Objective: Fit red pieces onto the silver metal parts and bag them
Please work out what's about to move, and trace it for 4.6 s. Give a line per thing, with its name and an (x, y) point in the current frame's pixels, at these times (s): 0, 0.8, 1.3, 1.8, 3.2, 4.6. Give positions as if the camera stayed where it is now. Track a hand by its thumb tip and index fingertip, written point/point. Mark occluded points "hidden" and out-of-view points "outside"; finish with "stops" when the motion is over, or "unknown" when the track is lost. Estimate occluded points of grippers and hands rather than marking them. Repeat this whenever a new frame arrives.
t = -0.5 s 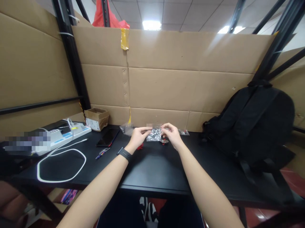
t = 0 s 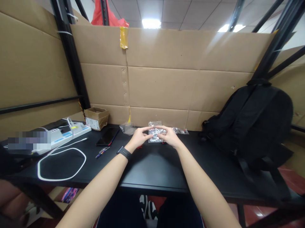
clear plastic bag: (155, 132) (154, 139) (164, 134) (137, 131) (132, 128) (133, 130)
left hand: (154, 136)/(154, 127) (150, 134)/(148, 121) (129, 127)/(129, 121) (132, 131)/(125, 119) (132, 134)/(131, 124) (130, 132)/(127, 121)
right hand: (158, 136)/(155, 127) (159, 138)/(155, 134) (159, 135)/(157, 130) (142, 139)/(139, 134) (139, 133)/(137, 132) (162, 135)/(158, 132)

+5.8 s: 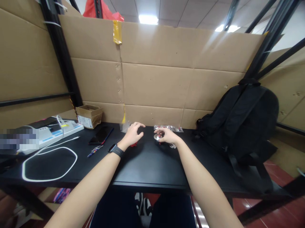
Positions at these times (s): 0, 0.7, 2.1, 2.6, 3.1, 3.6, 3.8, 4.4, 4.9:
round silver metal part: (158, 136) (152, 131) (172, 146) (172, 146) hidden hidden hidden hidden hidden
round silver metal part: (160, 142) (160, 142) (160, 142) (153, 134) (149, 131) (152, 133) (156, 134) (173, 141) (172, 144)
small red piece: hidden hidden (160, 144) (155, 136) (152, 132) (149, 133) (148, 133) (135, 141) (135, 140)
left hand: (142, 133)/(145, 128) (148, 131)/(149, 133) (137, 136)/(136, 137) (147, 133)/(152, 133) (149, 131)/(150, 131) (148, 135)/(148, 135) (146, 133)/(146, 133) (132, 141)/(132, 142) (132, 141)/(133, 140)
right hand: (159, 141)/(155, 134) (149, 136)/(150, 128) (164, 144)/(162, 137) (156, 133)/(155, 132) (151, 133)/(152, 130) (147, 140)/(147, 130) (149, 139)/(149, 130) (174, 148)/(173, 140) (174, 150)/(171, 143)

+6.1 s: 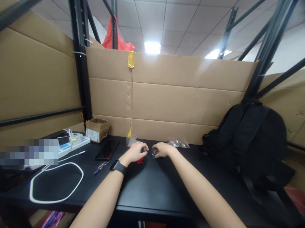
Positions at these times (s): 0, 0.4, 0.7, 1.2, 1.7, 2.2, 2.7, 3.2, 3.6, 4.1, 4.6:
clear plastic bag: (155, 152) (161, 155) (161, 148) (164, 148) (162, 146) (161, 150) (177, 143) (161, 146) (146, 136) (136, 143) (133, 142)
round silver metal part: hidden hidden hidden (163, 149) (162, 148) (161, 150) (159, 159) stops
left hand: (147, 152)/(148, 151) (159, 161)/(161, 154) (159, 151)/(159, 141) (154, 147)/(156, 143) (151, 144)/(155, 145) (156, 152)/(156, 150) (156, 157)/(155, 158) (153, 144)/(149, 139) (145, 140)/(140, 134) (132, 142)/(126, 132) (130, 141)/(131, 140)
right hand: (157, 158)/(152, 150) (158, 158)/(159, 149) (162, 145)/(163, 145) (166, 146)/(163, 144) (166, 144)/(166, 144) (164, 146)/(165, 148) (181, 142)/(185, 139) (162, 149)/(165, 141) (150, 150)/(145, 143) (148, 141)/(144, 138) (137, 149)/(132, 145)

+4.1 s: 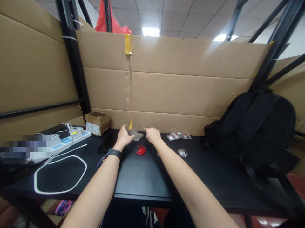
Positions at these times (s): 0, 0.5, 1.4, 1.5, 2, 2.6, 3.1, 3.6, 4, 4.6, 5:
round silver metal part: (161, 151) (161, 151) (161, 151) (161, 151) (161, 151) (160, 151) (160, 152) (160, 147) (162, 140) (169, 138) (183, 145)
small red piece: hidden hidden hidden hidden hidden hidden hidden (162, 147) (160, 140) (157, 139) (144, 146)
left hand: (133, 135)/(126, 125) (132, 134)/(133, 132) (132, 137)/(129, 130) (132, 137)/(129, 129) (134, 134)/(131, 123) (151, 142)/(154, 141) (151, 143)/(155, 140) (153, 139)/(155, 137) (159, 138)/(159, 138) (155, 139)/(154, 140) (143, 146)/(141, 146)
right hand: (149, 133)/(145, 130) (139, 142)/(133, 138) (146, 133)/(141, 132) (151, 136)/(146, 134) (164, 156)/(158, 145) (161, 155)/(159, 150) (162, 158)/(159, 149) (161, 152)/(158, 143) (160, 141)/(160, 135) (166, 144)/(164, 135) (184, 149)/(181, 143)

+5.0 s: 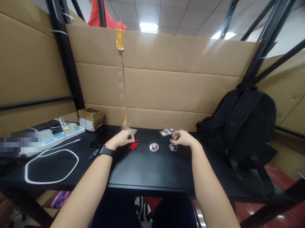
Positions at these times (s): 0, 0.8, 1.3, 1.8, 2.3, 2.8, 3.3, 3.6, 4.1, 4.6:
round silver metal part: (173, 140) (173, 146) (174, 146) (175, 146) (176, 146) hidden hidden hidden hidden hidden
round silver metal part: (154, 147) (154, 147) (153, 147) (155, 140) (155, 136) (159, 138) (173, 145) (173, 145) (173, 147) (173, 147)
small red piece: (154, 148) (154, 148) (154, 148) (152, 142) (149, 141) (146, 140) (134, 142) hidden hidden hidden
left hand: (135, 141)/(134, 141) (139, 141)/(138, 142) (139, 141)/(139, 141) (150, 142)/(153, 141) (151, 136)/(151, 138) (145, 136)/(145, 138) (135, 139)/(133, 141) (135, 140)/(133, 142) (135, 139)/(133, 140) (140, 138)/(139, 140)
right hand: (175, 143)/(172, 138) (173, 148)/(173, 142) (156, 153)/(152, 145) (153, 146)/(149, 131) (150, 141)/(152, 129) (158, 145)/(156, 137) (174, 150)/(172, 143) (172, 151)/(172, 144) (167, 133)/(166, 134) (166, 138)/(164, 133)

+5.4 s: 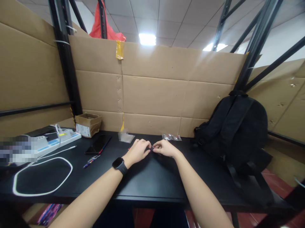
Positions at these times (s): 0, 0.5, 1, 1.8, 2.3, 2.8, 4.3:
clear plastic bag: (152, 148) (155, 150) (153, 152) (159, 152) (157, 148) (158, 142) (150, 141)
silver metal parts with red pieces: (157, 145) (154, 149) (152, 151) (160, 150) (158, 148) (154, 150) (154, 150)
left hand: (150, 151)/(151, 149) (151, 148)/(152, 146) (147, 147)/(150, 149) (140, 148)/(146, 152) (143, 147)/(146, 151) (143, 147)/(146, 151) (144, 139)/(142, 137)
right hand: (153, 152)/(152, 149) (152, 152)/(150, 147) (153, 151)/(150, 148) (162, 144)/(158, 140) (161, 140)/(157, 140) (165, 135)/(161, 134) (153, 139)/(152, 137)

